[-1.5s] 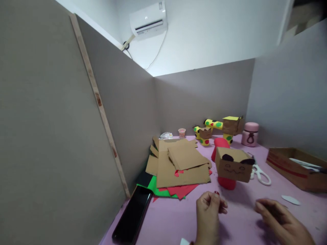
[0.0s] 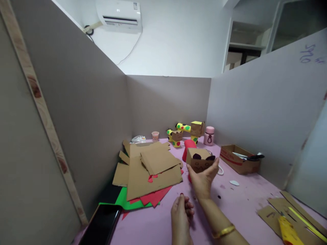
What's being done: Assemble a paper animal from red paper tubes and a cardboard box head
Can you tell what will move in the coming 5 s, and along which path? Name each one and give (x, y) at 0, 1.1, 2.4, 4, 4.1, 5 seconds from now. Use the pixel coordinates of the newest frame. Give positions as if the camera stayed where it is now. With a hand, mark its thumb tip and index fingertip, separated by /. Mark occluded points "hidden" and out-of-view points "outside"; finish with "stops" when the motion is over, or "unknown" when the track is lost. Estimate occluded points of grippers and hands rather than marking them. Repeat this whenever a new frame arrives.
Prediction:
red paper tube animal with cardboard box head: (197, 159) (204, 158) (225, 184) (228, 186) (228, 185) (226, 174)
left hand: (184, 192)/(187, 201) (186, 192)/(186, 196) (185, 187)/(184, 187) (176, 188)/(183, 186) (175, 187)/(182, 183) (177, 186)/(178, 182)
right hand: (188, 163)/(219, 158) (215, 166)/(245, 155) (254, 185)/(253, 165) (261, 191)/(257, 169) (260, 189)/(259, 167) (249, 183)/(259, 160)

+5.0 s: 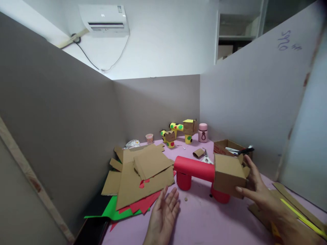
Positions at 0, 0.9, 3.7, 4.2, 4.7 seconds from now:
red paper tube animal with cardboard box head: (212, 174) hidden (204, 166) (195, 165) (178, 165)
left hand: (166, 191)/(167, 186) (168, 192)/(169, 187) (191, 177)/(179, 167) (201, 182)/(184, 166) (176, 181)/(159, 169)

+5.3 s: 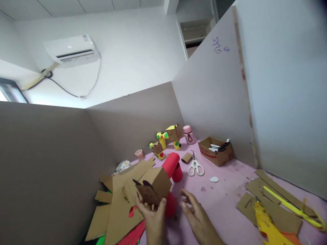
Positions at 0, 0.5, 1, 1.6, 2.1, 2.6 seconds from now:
red paper tube animal with cardboard box head: (161, 181) (161, 192) outside outside outside outside
left hand: (162, 194)/(137, 191) (140, 209)/(131, 191) outside outside (152, 210)/(159, 213) (147, 228)/(150, 211)
right hand: (184, 200)/(182, 189) (194, 177)/(194, 169) outside outside outside outside

